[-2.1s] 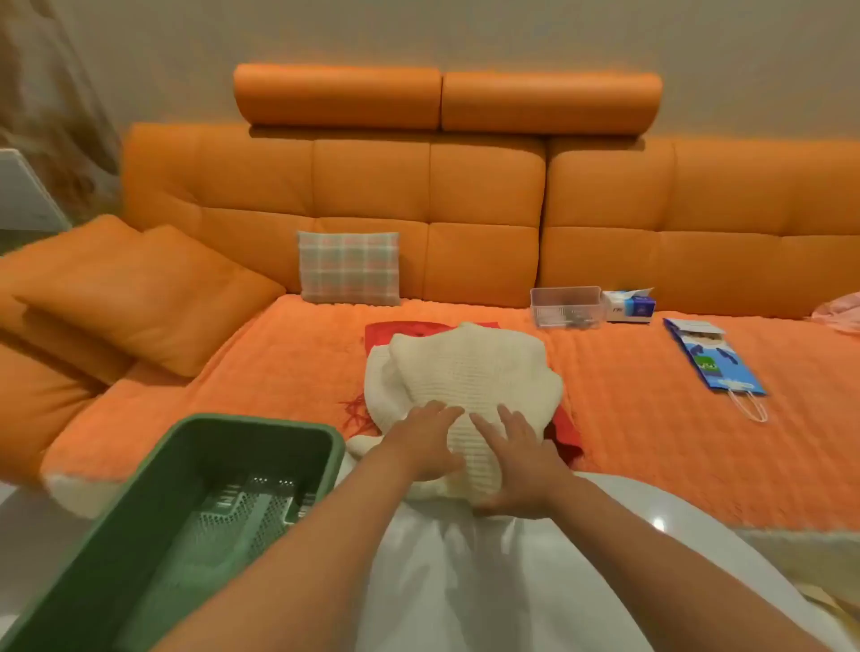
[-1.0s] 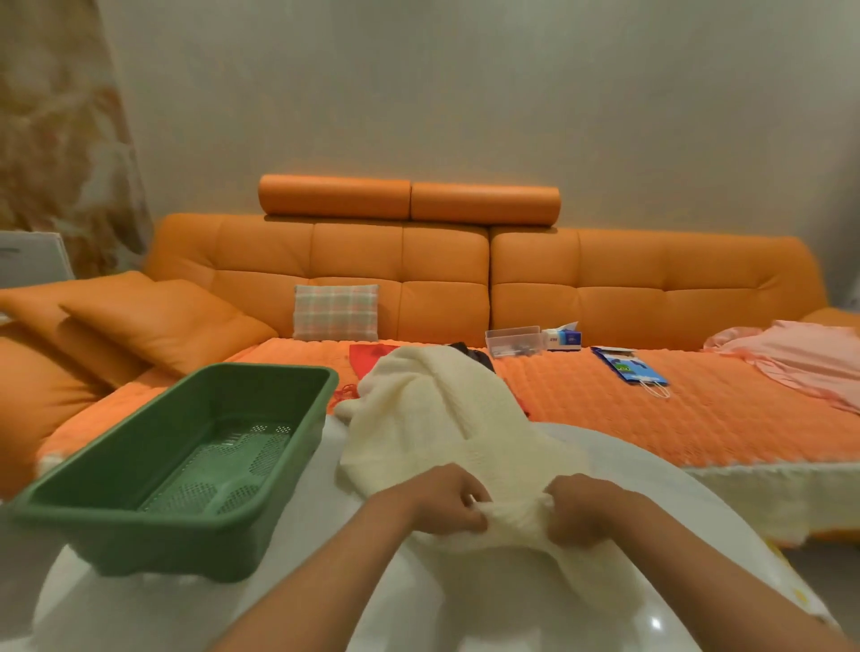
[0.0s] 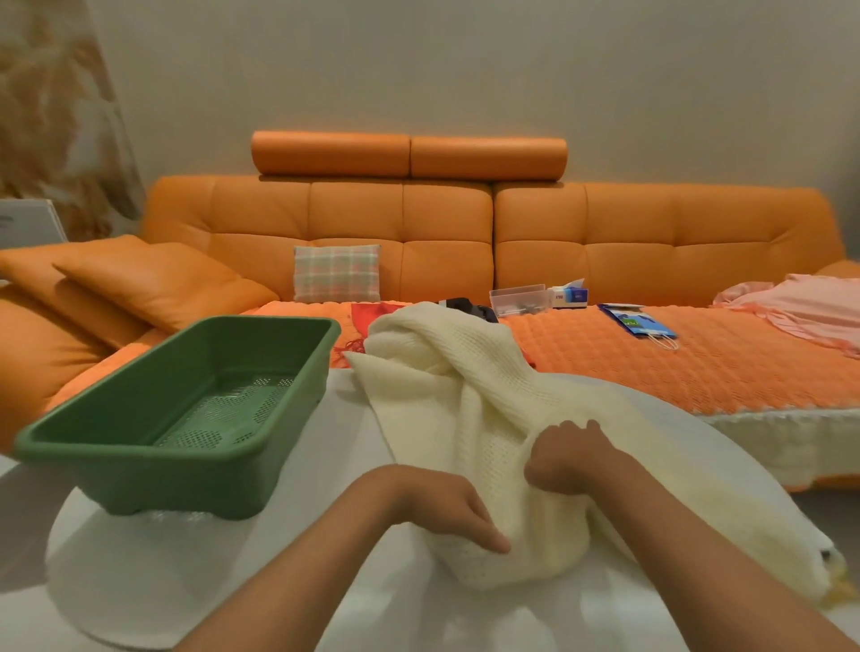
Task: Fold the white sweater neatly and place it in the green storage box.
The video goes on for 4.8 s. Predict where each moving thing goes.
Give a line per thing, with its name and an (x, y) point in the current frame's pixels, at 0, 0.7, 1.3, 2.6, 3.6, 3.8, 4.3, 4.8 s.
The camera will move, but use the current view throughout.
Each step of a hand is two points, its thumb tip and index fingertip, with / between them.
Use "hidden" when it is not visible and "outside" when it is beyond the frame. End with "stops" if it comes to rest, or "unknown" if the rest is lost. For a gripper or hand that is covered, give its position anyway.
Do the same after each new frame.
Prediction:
white knitted sweater: (504, 444) (480, 481) (465, 475) (547, 513) (500, 456) (489, 439) (511, 443) (499, 469)
left hand: (503, 541)/(486, 553) (417, 466)/(434, 450) (431, 398)/(436, 360) (542, 527)/(536, 465) (569, 384)/(573, 337) (607, 466)/(622, 409) (588, 497)/(562, 471) (461, 437)/(441, 418)
right hand: (536, 457)/(540, 459) (480, 434)/(466, 443) (489, 371)/(463, 364) (593, 480)/(579, 409) (630, 385)/(624, 377) (644, 430)/(683, 393) (659, 470)/(633, 413) (508, 480)/(502, 431)

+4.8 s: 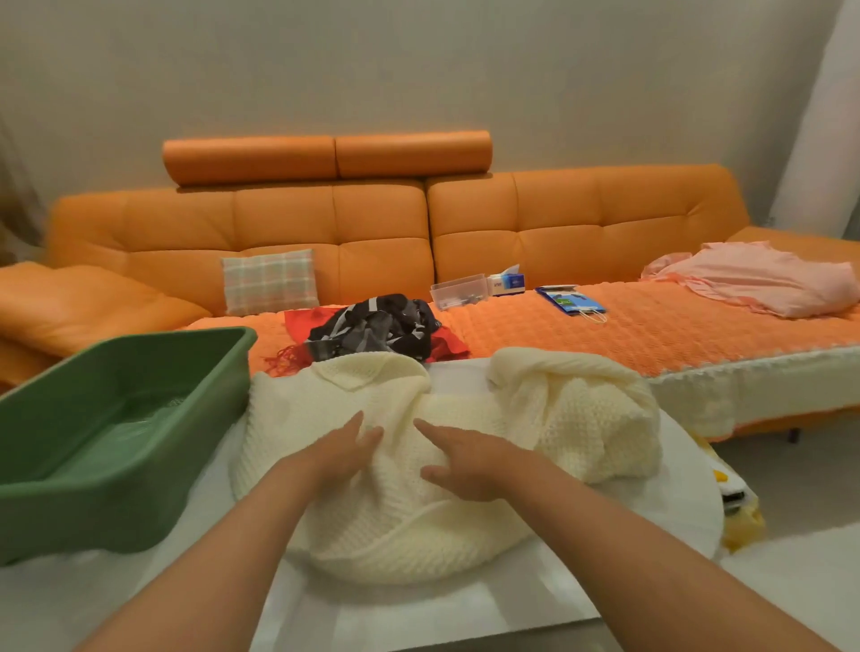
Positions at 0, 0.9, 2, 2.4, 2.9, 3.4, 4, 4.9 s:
white knitted sweater: (423, 457) (409, 478) (449, 456) (426, 463) (409, 463) (446, 445) (487, 458) (422, 452)
left hand: (379, 431)/(363, 414) (336, 435)/(309, 413) (446, 571)/(438, 464) (286, 510)/(328, 487) (213, 539)/(248, 517) (288, 412)/(309, 401) (466, 564)/(458, 467) (394, 445)/(418, 445)
right hand: (425, 467)/(420, 419) (415, 425)/(430, 398) (515, 523)/(460, 458) (411, 521)/(392, 473) (358, 556)/(356, 490) (400, 512)/(414, 466) (494, 507)/(502, 445) (450, 423)/(441, 421)

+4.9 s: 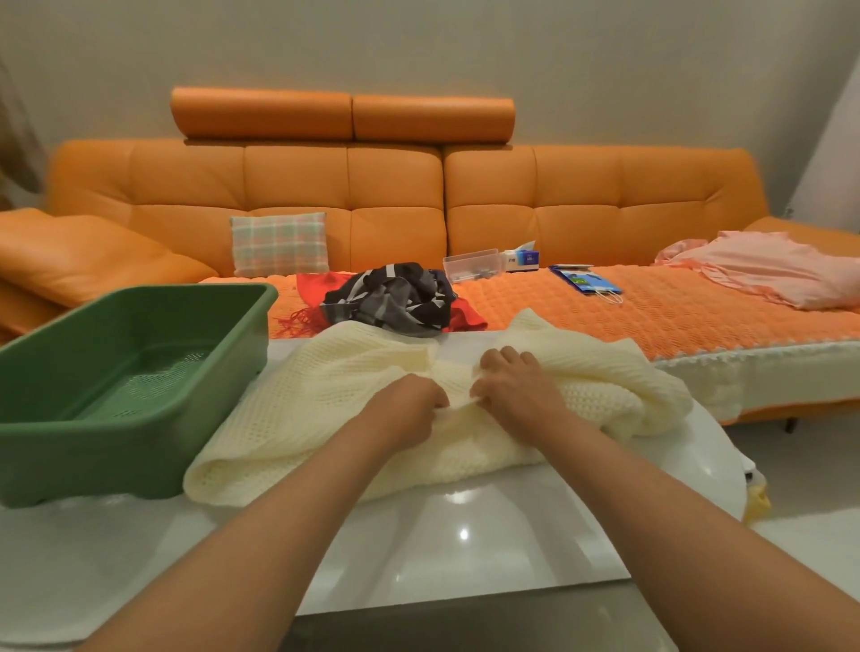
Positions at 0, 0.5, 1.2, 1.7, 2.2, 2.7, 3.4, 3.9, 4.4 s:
white knitted sweater: (450, 417) (449, 432) (465, 438) (436, 407) (444, 417) (429, 445) (463, 408) (472, 431) (473, 433)
left hand: (424, 407)/(447, 409) (423, 478)/(444, 489) (475, 417)/(480, 389) (449, 382)/(426, 357) (491, 384)/(505, 389) (523, 440)/(525, 458) (470, 378)/(444, 355) (492, 406)/(494, 396) (471, 433)/(479, 417)
right hand: (479, 389)/(469, 388) (479, 450)/(477, 452) (540, 383)/(536, 371) (590, 345)/(581, 324) (570, 372)/(545, 357) (591, 351)/(576, 343) (623, 334)/(613, 325) (521, 422)/(514, 419) (497, 432)/(484, 393)

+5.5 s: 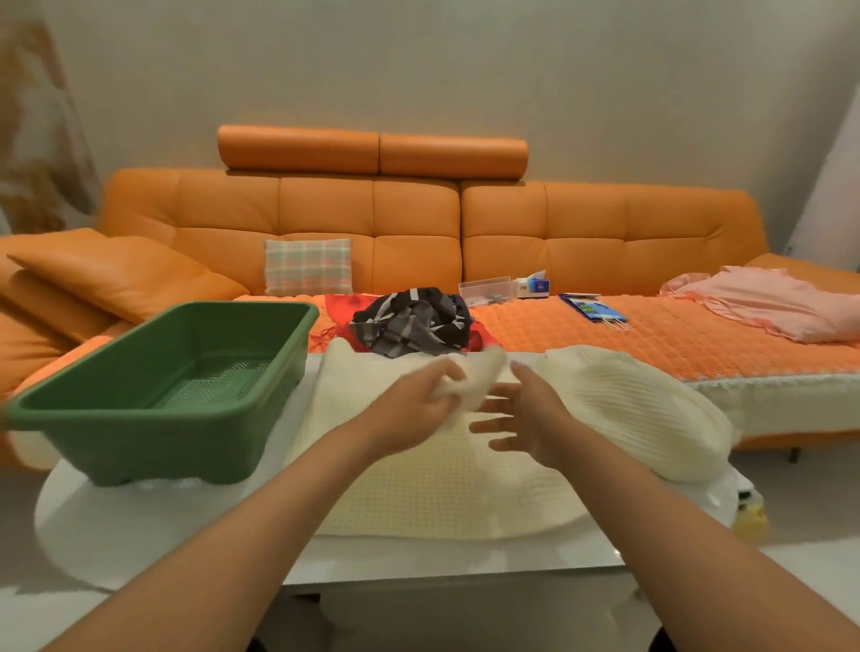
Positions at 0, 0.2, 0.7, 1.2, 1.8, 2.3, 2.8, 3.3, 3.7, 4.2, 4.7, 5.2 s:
white knitted sweater: (477, 450) (485, 429) (483, 444) (480, 448) (461, 438) (477, 437) (469, 436) (467, 430) (460, 436) (480, 438) (473, 435) (487, 420)
left hand: (457, 393)/(466, 388) (467, 505)/(476, 473) (379, 530)/(381, 520) (387, 400)/(398, 389) (362, 343)/(362, 331) (363, 382)/(351, 368) (377, 379)/(358, 362) (426, 404)/(422, 389) (403, 449)/(391, 413) (440, 433)/(436, 416) (593, 467)/(602, 448) (600, 427)/(606, 440)
right hand: (504, 367)/(476, 397) (482, 458)/(498, 455) (513, 414)/(505, 421) (490, 391)/(486, 395) (455, 333)/(449, 325) (488, 362)/(481, 344) (454, 373)/(462, 358) (456, 409)/(468, 415) (478, 421)/(479, 397) (537, 429)/(518, 417) (645, 394)/(634, 391) (626, 359)/(596, 331)

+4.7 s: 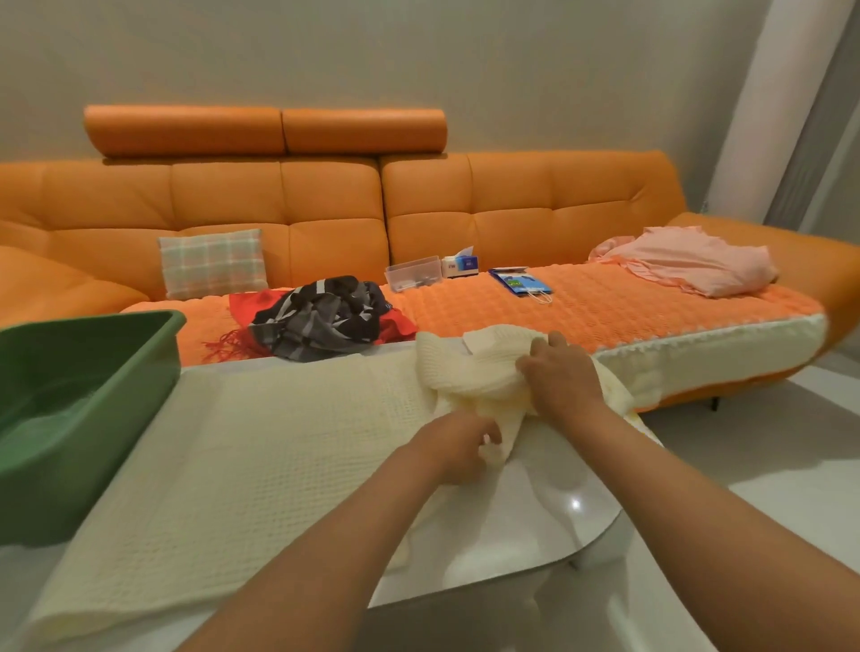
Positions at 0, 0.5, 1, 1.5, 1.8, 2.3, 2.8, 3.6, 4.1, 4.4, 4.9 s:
white knitted sweater: (363, 444) (374, 426) (414, 425) (415, 425) (420, 426) (369, 421) (392, 416) (362, 445) (351, 447) (357, 451) (364, 450)
left hand: (487, 463)/(499, 440) (490, 420)/(498, 433) (421, 360)/(438, 343) (446, 368)/(421, 350) (447, 371)/(441, 347) (495, 452)/(499, 446) (546, 468)/(534, 414) (259, 450)/(272, 439) (247, 473)/(245, 434) (243, 504)/(241, 455) (298, 427)/(293, 393)
right hand: (541, 376)/(533, 374) (522, 341)/(492, 314) (459, 368)/(451, 342) (470, 347)/(462, 320) (479, 372)/(472, 353) (527, 414)/(508, 415) (565, 408)/(573, 396) (360, 438)/(371, 411) (385, 377)/(385, 360) (368, 421)/(356, 401) (362, 368)/(374, 375)

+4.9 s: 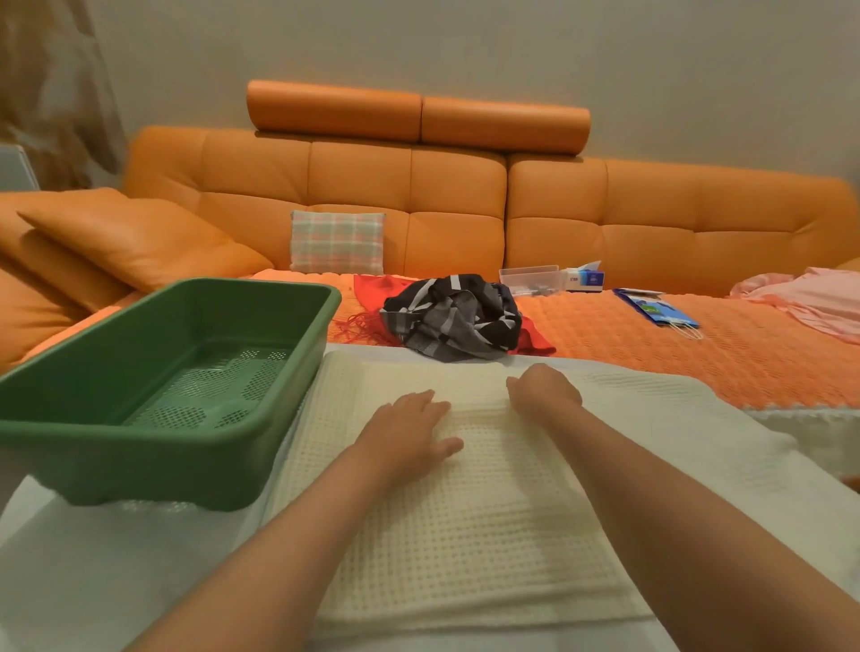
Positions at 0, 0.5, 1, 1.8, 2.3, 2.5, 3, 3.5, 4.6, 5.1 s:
white knitted sweater: (517, 477) (518, 481) (548, 495) (561, 491) (577, 487) (587, 482) (636, 484) (542, 476) (553, 480) (534, 460)
left hand: (460, 438)/(449, 397) (469, 485)/(475, 430) (425, 614)/(453, 581) (300, 531)/(287, 527) (351, 328)/(350, 333) (436, 296)/(432, 299) (632, 537)/(603, 460) (458, 460)/(430, 447) (534, 428)/(574, 405) (555, 422)/(572, 371)
right hand: (514, 381)/(525, 392) (524, 387)/(527, 363) (554, 471)/(567, 423) (478, 504)/(494, 450) (402, 496)/(432, 479) (466, 466)/(468, 475) (645, 474)/(636, 455) (546, 464)/(540, 472) (607, 406)/(597, 408) (587, 434)/(584, 446)

